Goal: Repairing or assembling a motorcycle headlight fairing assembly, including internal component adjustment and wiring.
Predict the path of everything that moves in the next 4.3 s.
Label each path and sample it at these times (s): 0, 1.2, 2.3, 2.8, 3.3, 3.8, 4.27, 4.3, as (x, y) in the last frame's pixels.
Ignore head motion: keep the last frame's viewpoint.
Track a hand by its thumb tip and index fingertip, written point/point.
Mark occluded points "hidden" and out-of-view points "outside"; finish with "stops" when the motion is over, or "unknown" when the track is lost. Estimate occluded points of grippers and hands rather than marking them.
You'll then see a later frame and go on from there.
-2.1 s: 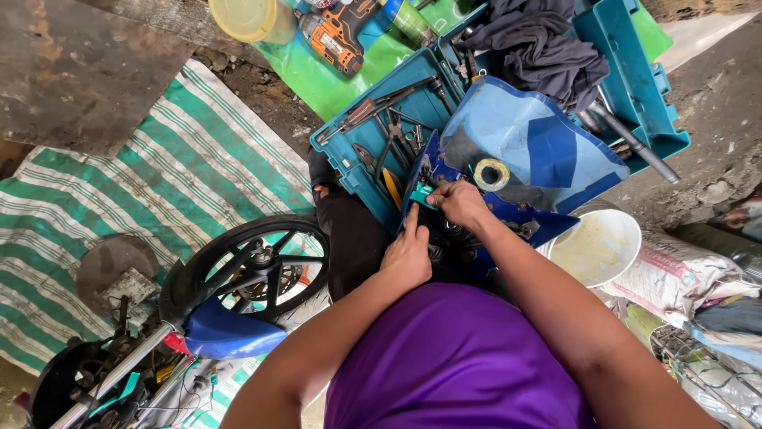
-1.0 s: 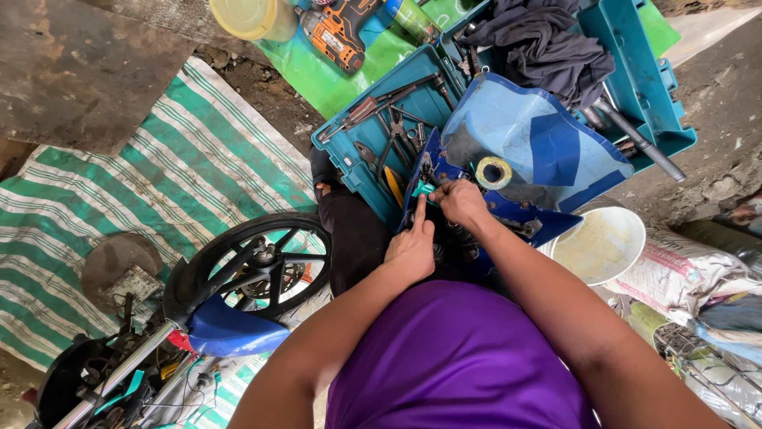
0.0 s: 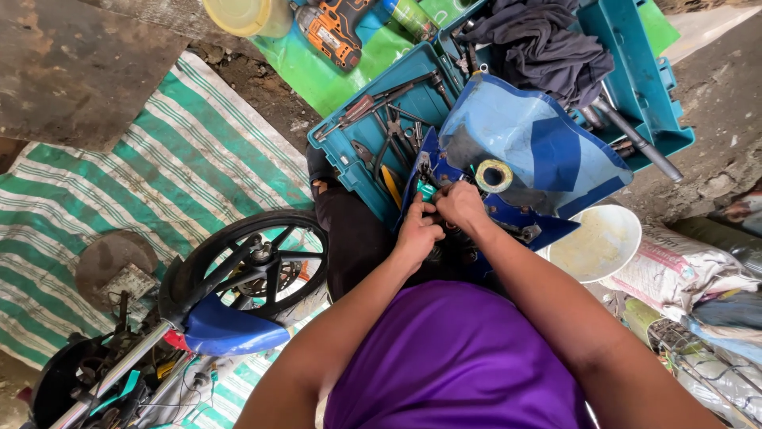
left hand: (443, 234)/(436, 212) (423, 234)/(432, 194) (426, 187)/(426, 196) (398, 212)/(404, 212) (416, 228)/(386, 186) (399, 199)/(398, 177) stops
right hand: (440, 196)/(436, 202) (440, 199)/(438, 200) (453, 227)/(451, 204) (464, 215)/(461, 196) (439, 191)/(442, 173) (439, 186)/(447, 165) (444, 198)/(426, 182) (442, 199)/(430, 184)

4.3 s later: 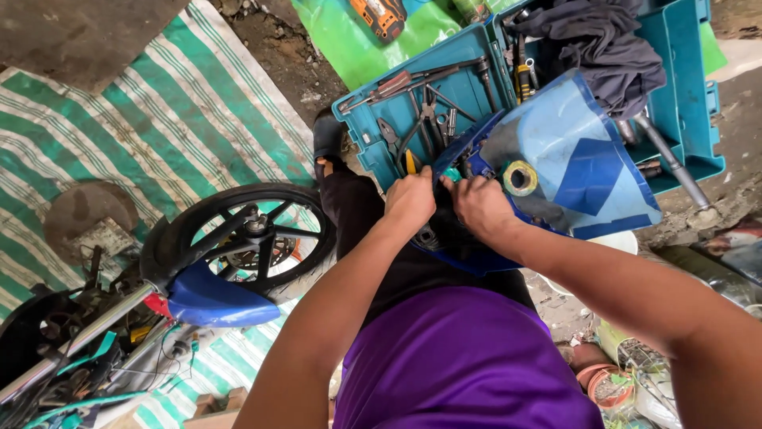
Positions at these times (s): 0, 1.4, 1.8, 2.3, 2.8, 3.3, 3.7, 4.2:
left hand: (424, 193)/(425, 168) (421, 196)/(422, 170) (422, 199)/(422, 171) (421, 199)/(422, 173) (420, 199)/(421, 172) (421, 198)/(421, 173) (426, 200)/(424, 190) (447, 231)/(446, 210)
right hand: (464, 199)/(453, 181) (458, 230)/(443, 185) (444, 192)/(457, 185) (444, 185)/(454, 181) (449, 200)/(444, 177) (459, 198)/(451, 173) (456, 214)/(450, 182) (445, 206)/(437, 179)

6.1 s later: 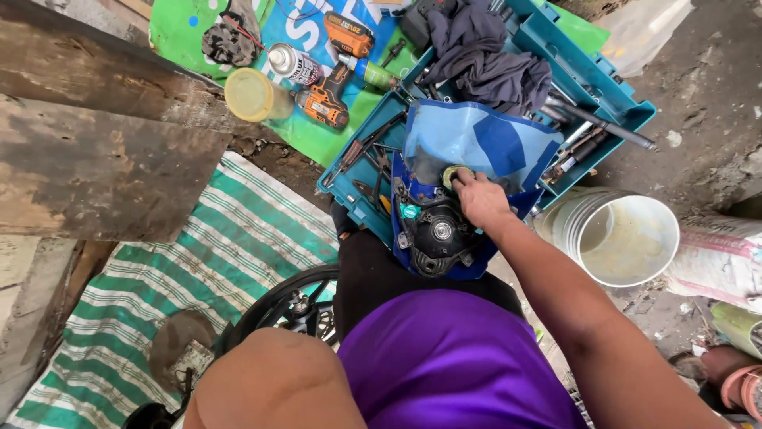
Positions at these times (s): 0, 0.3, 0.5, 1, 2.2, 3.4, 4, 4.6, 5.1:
roll of green tape: (455, 179) (455, 182) (454, 184) (483, 266) (508, 267) (504, 260) (520, 258) (537, 255) (529, 245)
right hand: (463, 193)/(457, 183) (460, 195)/(459, 189) (459, 207)/(462, 197) (489, 288)/(489, 277) (503, 267)/(491, 245) (502, 254)/(491, 243) (514, 250)/(507, 247) (526, 242)/(521, 240) (526, 234)/(520, 240)

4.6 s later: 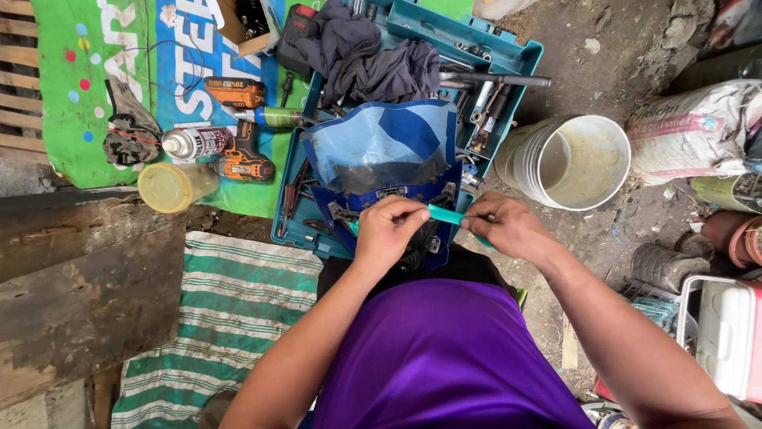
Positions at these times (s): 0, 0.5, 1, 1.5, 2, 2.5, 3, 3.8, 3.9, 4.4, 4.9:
roll of green tape: (482, 234) (470, 229) (476, 227) (483, 226) (492, 224) (510, 276) (450, 281) (439, 278) (430, 282) (412, 257) (409, 258)
strip of green tape: hidden hidden hidden hidden hidden (405, 245) (428, 241) (432, 234) (426, 237) (428, 220) (423, 221)
left hand: (426, 213)/(427, 209) (427, 176)/(430, 171) (464, 175)/(460, 174) (444, 164)/(438, 165) (383, 139)/(375, 149) (413, 243)/(391, 209) (429, 238)/(403, 213) (431, 226)/(426, 207) (427, 229)/(425, 216) (422, 215)/(422, 200) (418, 218)/(414, 204)
right hand: (466, 227)/(462, 226) (461, 222)/(460, 228) (445, 218)/(456, 230) (426, 207)/(436, 218) (467, 192)/(469, 207) (494, 265)/(475, 245) (425, 253)/(427, 250) (432, 245)/(430, 248) (427, 248)/(424, 252) (427, 230)/(423, 236) (426, 226)/(424, 234)

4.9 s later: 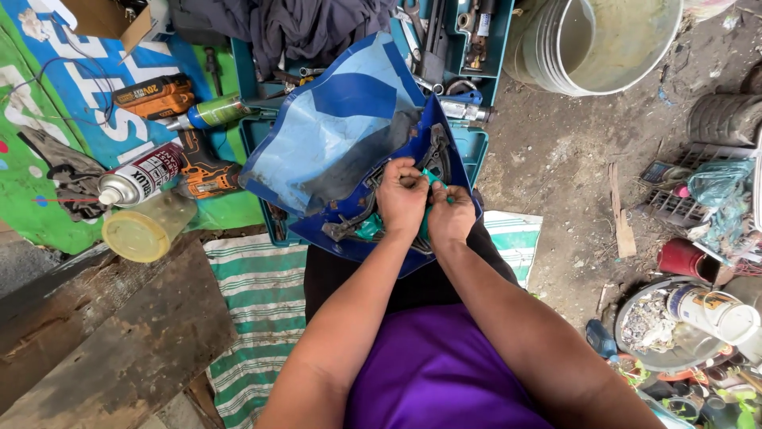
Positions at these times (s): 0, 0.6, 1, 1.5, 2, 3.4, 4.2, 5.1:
blue motorcycle headlight fairing: (362, 158) (362, 160) (363, 162) (365, 165) (366, 171) (354, 181) stops
left hand: (423, 178)/(413, 164) (425, 176)/(413, 165) (424, 178)/(409, 166) (423, 182)/(407, 168) (422, 183)/(407, 168) (434, 199)/(418, 183) (430, 201)/(421, 178) (429, 212)/(423, 176)
right hand: (436, 181)/(436, 191) (438, 180)/(438, 191) (439, 182)/(439, 194) (439, 189)/(440, 199) (442, 188)/(445, 204) (440, 225)/(436, 199) (430, 233)/(430, 187) (437, 238)/(433, 187)

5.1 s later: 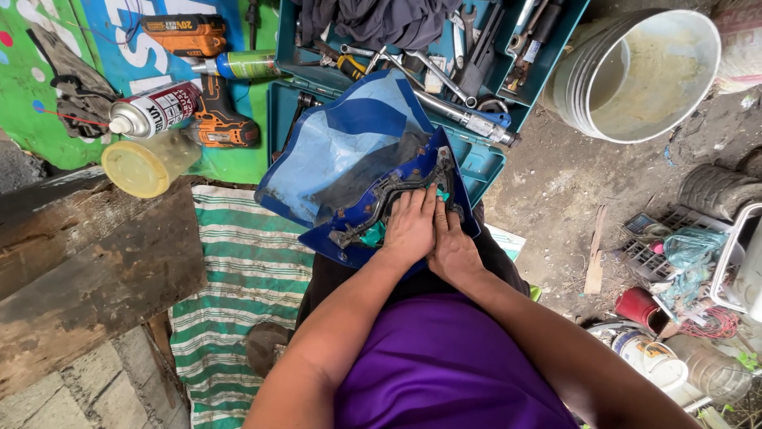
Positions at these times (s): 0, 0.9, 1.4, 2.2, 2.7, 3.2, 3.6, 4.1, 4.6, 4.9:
blue motorcycle headlight fairing: (366, 173) (364, 174) (366, 174) (352, 181) stops
roll of green tape: hidden hidden hidden (476, 312) (458, 303) (460, 286) (473, 283) (478, 280) hidden hidden
strip of green tape: (443, 194) (437, 192) (438, 192) (424, 197) stops
left hand: (430, 218)/(434, 183) (427, 212)/(430, 190) (431, 206)/(432, 191) (440, 279)/(435, 256) (439, 282)/(438, 250) (421, 262)/(401, 240) (421, 250)/(403, 223) (405, 228)/(399, 208) (435, 234)/(423, 197) (448, 220)/(447, 211)
right hand: (432, 245)/(441, 196) (432, 236)/(438, 188) (433, 241)/(441, 192) (553, 326)/(461, 203) (448, 345)/(440, 239) (444, 308)/(447, 250) (461, 281)/(449, 273) (457, 265)/(451, 270) (437, 267)/(432, 268) (433, 261)/(437, 269)

